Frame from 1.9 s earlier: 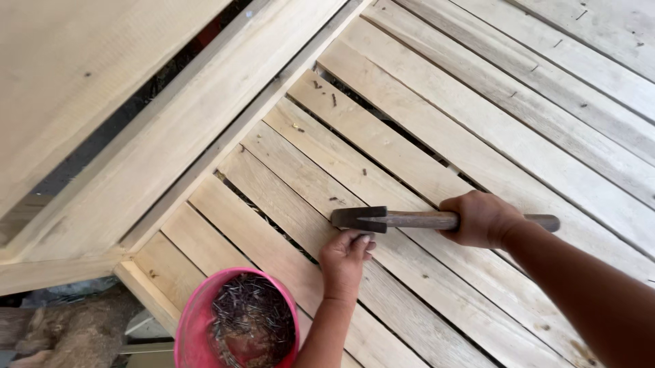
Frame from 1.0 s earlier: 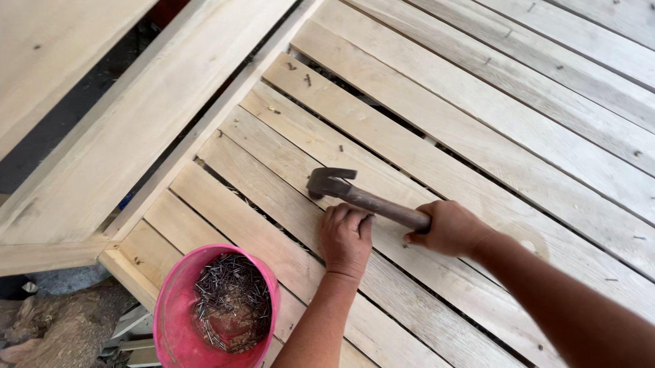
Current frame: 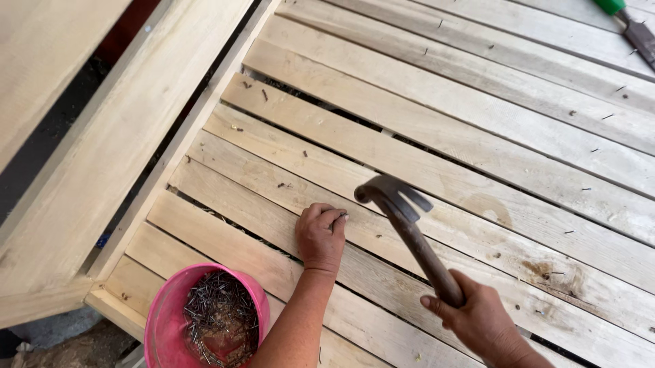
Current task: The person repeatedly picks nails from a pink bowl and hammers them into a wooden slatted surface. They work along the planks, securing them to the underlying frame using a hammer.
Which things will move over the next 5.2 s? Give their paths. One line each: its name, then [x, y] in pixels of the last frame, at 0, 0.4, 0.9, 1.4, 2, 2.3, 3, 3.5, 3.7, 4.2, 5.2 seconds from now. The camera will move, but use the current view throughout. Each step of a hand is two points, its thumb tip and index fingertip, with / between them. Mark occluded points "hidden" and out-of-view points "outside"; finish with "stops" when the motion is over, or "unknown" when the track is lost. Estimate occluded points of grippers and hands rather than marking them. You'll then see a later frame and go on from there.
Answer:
claw hammer with wooden handle: [418, 245] [409, 262] [405, 255] [394, 251] [416, 261] [415, 256] [437, 178] [426, 184] [425, 183] [436, 186] [462, 173]
pink bowl of nails: [207, 322] [207, 322] [207, 322] [207, 321] [244, 185] stops
small metal nail: hidden hidden hidden hidden hidden hidden hidden [251, 169] [275, 140] [358, 127] [373, 134]
left hand: [346, 215]/[343, 215] [346, 216]/[344, 214] [350, 218]/[346, 213] [254, 256]/[225, 266] [309, 179]/[297, 170] [284, 181]/[275, 158] [287, 169]/[287, 161] [257, 165]/[252, 159] [282, 139]/[277, 134] [362, 127]/[361, 123] [378, 133]/[377, 132]
right hand: [418, 299]/[435, 297] [415, 309]/[432, 308] [412, 302]/[432, 309] [408, 296]/[425, 299] [418, 302]/[437, 306] [419, 300]/[436, 303] [428, 220]/[442, 221] [422, 218]/[434, 224] [419, 218]/[432, 224] [428, 222]/[441, 227] [441, 205]/[450, 217]

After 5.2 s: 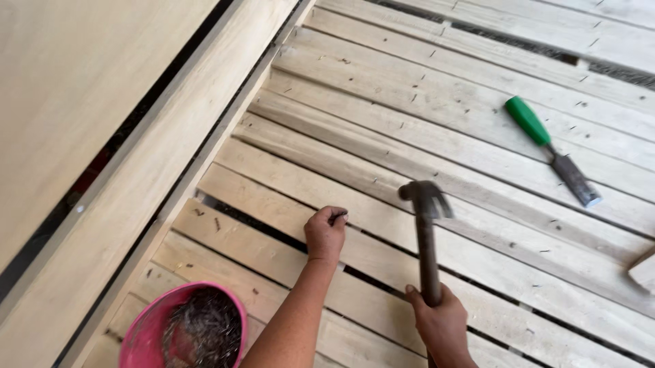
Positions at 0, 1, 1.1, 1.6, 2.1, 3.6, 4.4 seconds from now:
claw hammer with wooden handle: [427, 256] [422, 247] [421, 250] [416, 261] [397, 255] [420, 231] [410, 241]
small metal nail: [340, 215] [365, 214] [365, 213] [361, 210] [358, 203] hidden hidden
left hand: [344, 214]/[343, 212] [367, 217]/[366, 213] [367, 216]/[366, 213] [364, 212]/[363, 211] [361, 205]/[358, 205] [347, 224]/[347, 200] [355, 197]/[354, 197]
right hand: [408, 291]/[418, 300] [406, 286]/[417, 293] [404, 288]/[416, 296] [400, 296]/[414, 301] [392, 293]/[405, 304] [404, 271]/[420, 275] [398, 274]/[409, 281]

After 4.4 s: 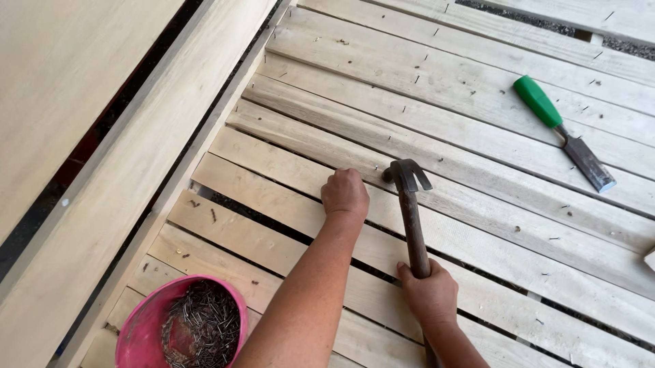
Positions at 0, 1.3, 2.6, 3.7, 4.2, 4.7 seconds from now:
claw hammer with wooden handle: [413, 231] [408, 228] [412, 234] [401, 236] [394, 229] [398, 222]
left hand: [356, 187]/[355, 187] [361, 194]/[360, 192] [355, 211]/[353, 201] [353, 212]/[359, 198] [308, 214]/[309, 205] [234, 263]/[216, 250]
right hand: [401, 264]/[412, 271] [398, 267]/[405, 276] [406, 278]/[421, 279] [400, 276]/[411, 279] [392, 268]/[404, 267] [391, 259]/[404, 258]

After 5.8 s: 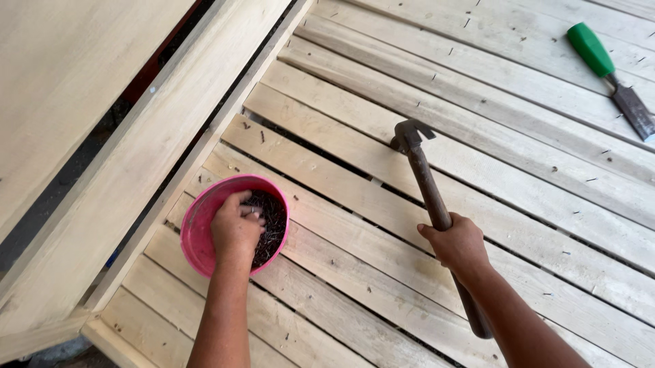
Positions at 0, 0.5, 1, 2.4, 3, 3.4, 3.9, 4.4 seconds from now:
claw hammer with wooden handle: [431, 194] [433, 213] [423, 216] [423, 224] [420, 214] [429, 211] [430, 205] [428, 221]
small metal nail: hidden [296, 177] [356, 176] [371, 175] hidden hidden hidden hidden
left hand: [256, 213]/[253, 198] [305, 180]/[303, 173] [359, 176]/[363, 172] [374, 174]/[374, 172] [358, 198]/[358, 170] [361, 192]/[361, 166] [352, 183]/[354, 167] [283, 207]/[273, 194]
right hand: [420, 230]/[435, 231] [425, 250]/[436, 250] [420, 255]/[428, 257] [421, 262]/[433, 268] [424, 251]/[435, 247] [429, 251]/[441, 242] [419, 244]/[431, 244] [422, 258]/[432, 256]

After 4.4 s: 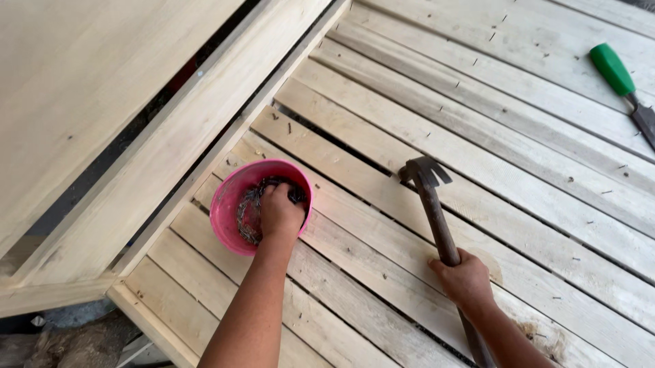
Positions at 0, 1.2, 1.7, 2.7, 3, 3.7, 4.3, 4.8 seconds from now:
claw hammer with wooden handle: [439, 227] [440, 226] [435, 227] [433, 231] [430, 233] [427, 238] [423, 247] [419, 244]
small metal nail: hidden [279, 196] [292, 199] [369, 196] [371, 195] [375, 199] hidden hidden
left hand: [298, 202]/[289, 188] [284, 198]/[282, 194] [299, 198]/[295, 194] [373, 195]/[371, 193] [373, 196]/[372, 195] [379, 200]/[377, 198] [368, 203]/[367, 195] [359, 215]/[362, 200]
right hand: [431, 262]/[441, 262] [431, 261]/[440, 267] [427, 262]/[438, 266] [425, 269]/[435, 271] [422, 270]/[433, 272] [424, 279]/[435, 285] [422, 286]/[435, 290] [422, 288]/[431, 287]

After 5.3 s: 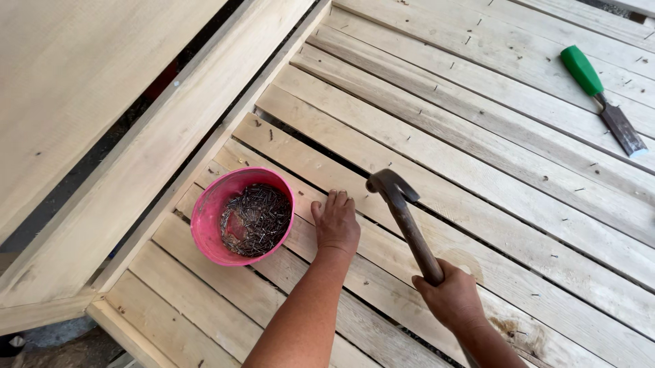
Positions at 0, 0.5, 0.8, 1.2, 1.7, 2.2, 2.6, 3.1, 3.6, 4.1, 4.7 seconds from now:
claw hammer with wooden handle: [414, 238] [421, 241] [419, 237] [420, 236] [419, 236] [416, 236] [414, 236] [414, 238] [415, 239] [417, 242] [396, 267]
small metal nail: hidden hidden hidden hidden hidden [266, 190] [263, 194] [289, 190] [339, 221] [350, 225] [348, 225]
left hand: [347, 214]/[349, 204] [348, 213]/[351, 204] [349, 209]/[353, 202] [300, 189]/[306, 179] [290, 199]/[287, 195] [274, 188]/[272, 186] [266, 191]/[267, 184] [294, 188]/[292, 184] [347, 221]/[343, 222] [352, 226]/[348, 224] [354, 227]/[347, 227]
right hand: [413, 282]/[423, 280] [413, 280]/[424, 275] [415, 277]/[423, 274] [420, 279]/[426, 279] [419, 279]/[425, 276] [416, 278]/[421, 273] [414, 278]/[420, 271] [414, 279]/[419, 274] [414, 281]/[420, 276] [412, 285]/[422, 278] [406, 311]/[414, 310]

